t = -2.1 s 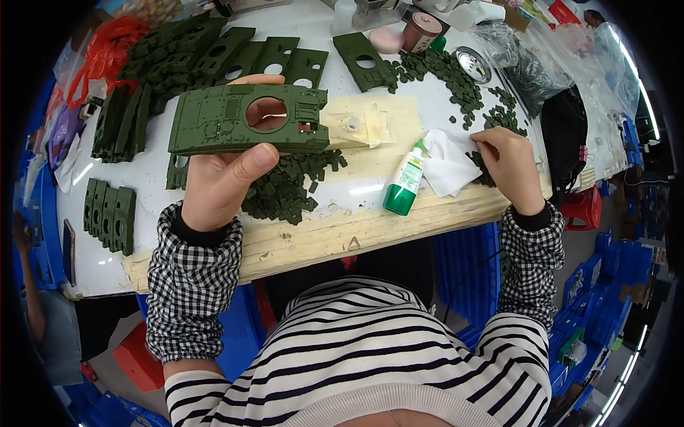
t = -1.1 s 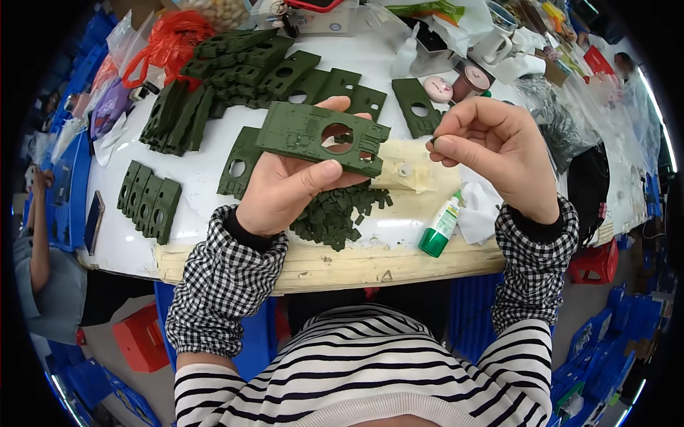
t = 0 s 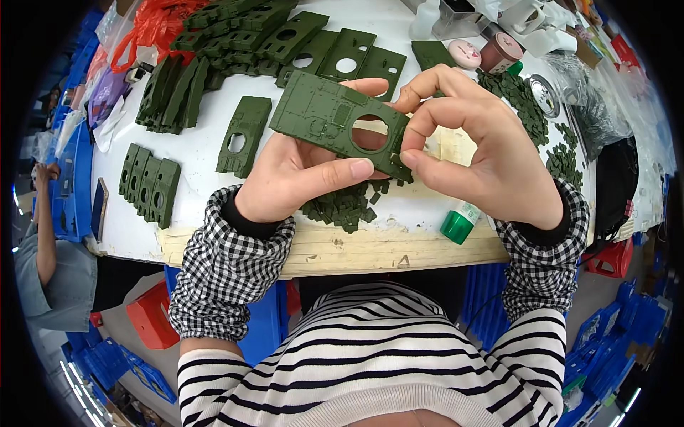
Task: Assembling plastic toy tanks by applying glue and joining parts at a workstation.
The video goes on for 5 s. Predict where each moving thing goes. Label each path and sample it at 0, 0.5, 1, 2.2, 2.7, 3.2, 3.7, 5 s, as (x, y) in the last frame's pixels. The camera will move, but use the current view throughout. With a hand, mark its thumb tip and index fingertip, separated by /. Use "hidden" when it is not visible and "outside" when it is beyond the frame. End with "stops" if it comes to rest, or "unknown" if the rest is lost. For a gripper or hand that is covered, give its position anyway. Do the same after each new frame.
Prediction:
green plastic tank hull: (342, 124) (341, 124) (341, 124) (344, 128) (382, 166) (376, 137) (192, 160) (203, 167)
left hand: (373, 165)/(372, 83) (374, 165)/(373, 82) (372, 163)/(376, 83) (370, 173)/(375, 79) (354, 171)/(416, 154) (371, 185)/(350, 111) (199, 178)/(179, 171) (168, 202)/(155, 197)
right hand: (416, 159)/(422, 150) (417, 160)/(422, 152) (416, 159)/(421, 150) (428, 130)/(438, 123) (420, 105)/(401, 96) (423, 93)/(411, 85) (416, 97)/(402, 89) (512, 46)/(492, 35)

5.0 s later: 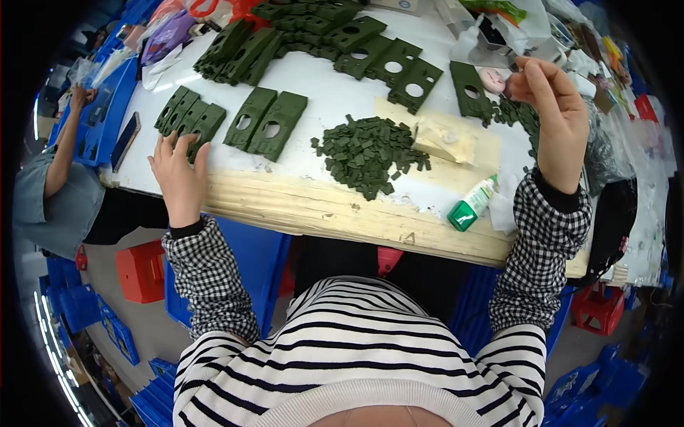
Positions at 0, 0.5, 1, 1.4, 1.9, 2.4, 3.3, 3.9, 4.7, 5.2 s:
green plastic tank hull: (206, 129) (349, 28) (426, 59) (446, 84) (440, 80) (452, 100) (454, 107) (455, 110) (459, 113) (449, 83)
small round green hatch cover: hidden hidden hidden (514, 90) (507, 84) (495, 92) hidden hidden hidden hidden
left hand: (202, 143)/(191, 136) (339, 63)/(315, 18) (417, 85)/(414, 36) (425, 109)/(431, 57) (420, 107)/(425, 56) (429, 125)/(445, 73) (435, 132)/(455, 83) (434, 132)/(454, 83) (432, 136)/(453, 86) (435, 108)/(418, 38)
right hand: (530, 70)/(517, 62) (519, 114)/(522, 108) (515, 118)/(518, 113) (523, 86)/(515, 78) (514, 89)/(508, 76) (500, 99)/(498, 91) (485, 103)/(484, 103) (484, 105)/(489, 107) (497, 100)/(499, 98) (507, 85)/(504, 77)

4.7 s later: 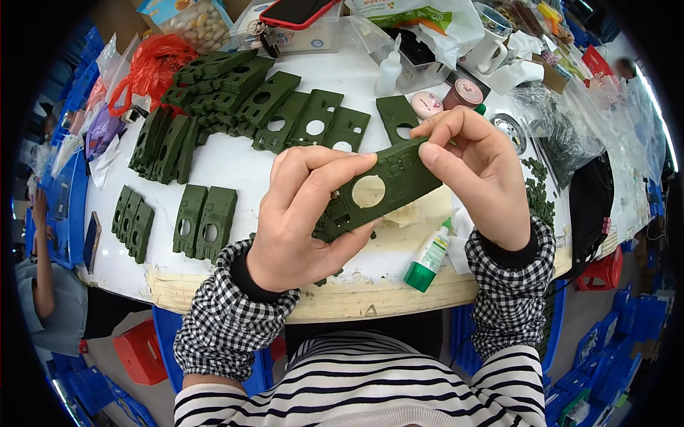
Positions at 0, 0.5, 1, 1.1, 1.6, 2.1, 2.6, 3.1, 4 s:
green plastic tank hull: (381, 186) (360, 157) (310, 152) (314, 160) (309, 174) (336, 204) (342, 210) (342, 210) (378, 220)
small green plastic grille piece: hidden hidden hidden hidden hidden (420, 168) (420, 158) (418, 158) (422, 150)
left hand: (361, 212)/(366, 157) (350, 194)/(315, 108) (239, 124)/(306, 92) (248, 124)/(316, 100) (265, 123)/(341, 112) (309, 143)/(375, 151) (322, 152)/(384, 167) (322, 152)/(384, 167) (354, 172)/(382, 143)
right hand: (423, 154)/(428, 147) (432, 134)/(429, 120) (352, 273)/(340, 267) (354, 277)/(345, 271) (352, 274)/(352, 269) (424, 183)/(421, 156) (427, 159)/(410, 143) (424, 161)/(408, 142) (431, 154)/(416, 136)

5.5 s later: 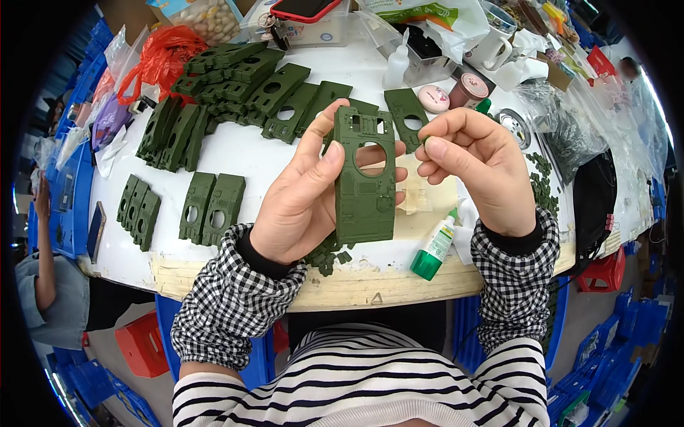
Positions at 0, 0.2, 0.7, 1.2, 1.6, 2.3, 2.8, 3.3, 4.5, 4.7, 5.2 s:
green plastic tank hull: (366, 175) (375, 182) (393, 192) (393, 192) (392, 192) (392, 194) (358, 241) (344, 170) (357, 148) (353, 141) (342, 130)
small green plastic grille piece: (426, 142) (425, 143) (392, 171) hidden hidden hidden hidden hidden hidden hidden hidden
small green plastic hatch piece: hidden hidden hidden hidden hidden hidden hidden hidden hidden (441, 145) (412, 148)
left hand: (329, 131)/(355, 102) (352, 155)/(362, 111) (389, 197)/(390, 132) (390, 202)/(390, 133) (392, 202)/(389, 132) (390, 202)/(391, 136) (355, 180)/(395, 155) (379, 207)/(373, 124) (355, 166)/(373, 123) (348, 154)/(370, 117) (336, 144)/(358, 106)
right hand: (435, 143)/(421, 135) (435, 142)/(421, 137) (402, 182)/(406, 175) (398, 181)/(401, 174) (398, 181)/(404, 174) (399, 178)/(413, 173) (409, 252)/(388, 155) (385, 220)/(410, 141) (514, 186)/(523, 186) (453, 154)/(447, 132) (422, 157)/(419, 143)

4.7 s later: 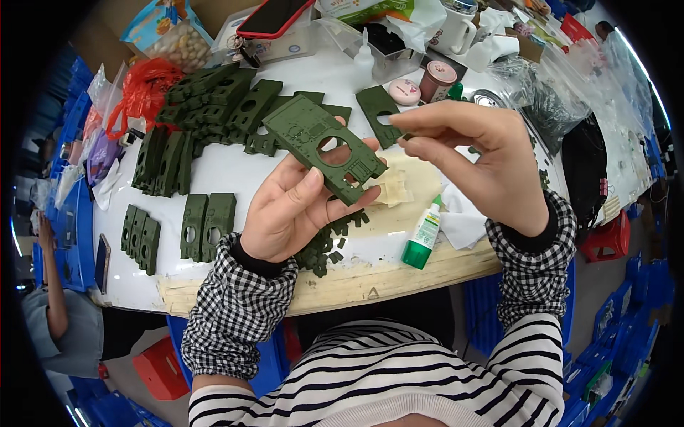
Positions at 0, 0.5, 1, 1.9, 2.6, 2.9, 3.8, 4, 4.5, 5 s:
green plastic tank hull: (324, 146) (310, 138) (302, 133) (315, 140) (316, 140) (317, 141) (328, 137) (313, 134) (298, 138) (391, 186)
small green plastic hatch piece: (406, 137) (380, 144) (380, 140) hidden hidden hidden hidden hidden hidden hidden
left hand: (318, 159)/(340, 121) (305, 153)/(326, 112) (295, 146)/(315, 103) (328, 168)/(324, 114) (331, 171)/(327, 113) unknown
right hand: (419, 143)/(410, 124) (391, 152)/(386, 139) (389, 145)/(393, 136) (372, 183)/(380, 177) (373, 183)/(380, 178) (375, 186)/(384, 180) (385, 166)/(387, 131) (363, 202)/(363, 174) (367, 191)/(369, 168) (443, 106)/(409, 104)

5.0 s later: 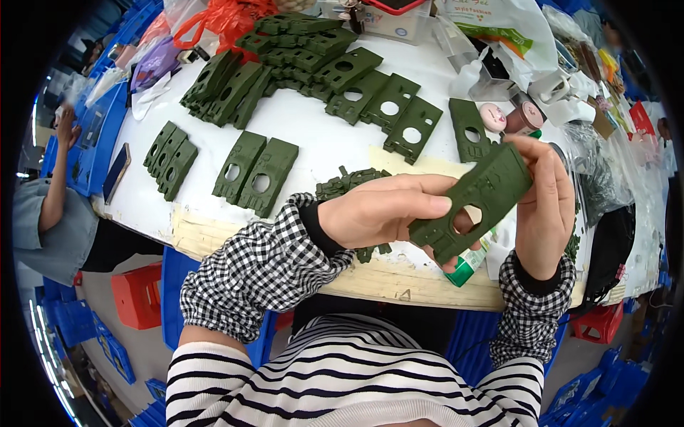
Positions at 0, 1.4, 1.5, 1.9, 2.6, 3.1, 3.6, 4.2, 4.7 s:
green plastic tank hull: (474, 202) (212, 166) (220, 165) stops
green plastic tank hull: (178, 170) (178, 170) (178, 170) (178, 170) (187, 170) (165, 168) (441, 143) (437, 170) (441, 176)
small round green hatch cover: hidden hidden hidden hidden hidden hidden (510, 138) (484, 165) (476, 177)
left hand: (451, 193)/(479, 202) (210, 188)/(201, 183) (213, 185)/(207, 180) (176, 182)/(168, 171) (194, 175)/(179, 169) (180, 177)/(155, 153) (418, 165)/(436, 108) (418, 196)/(432, 140) (420, 200)/(437, 147)
right hand: (546, 152)/(516, 136) (498, 160)/(484, 158) (503, 159)/(489, 156) (526, 151)/(529, 151) (512, 166)/(515, 165) (508, 167)/(512, 166) (516, 144)/(513, 135) (488, 174)/(484, 152) (482, 184)/(479, 167)

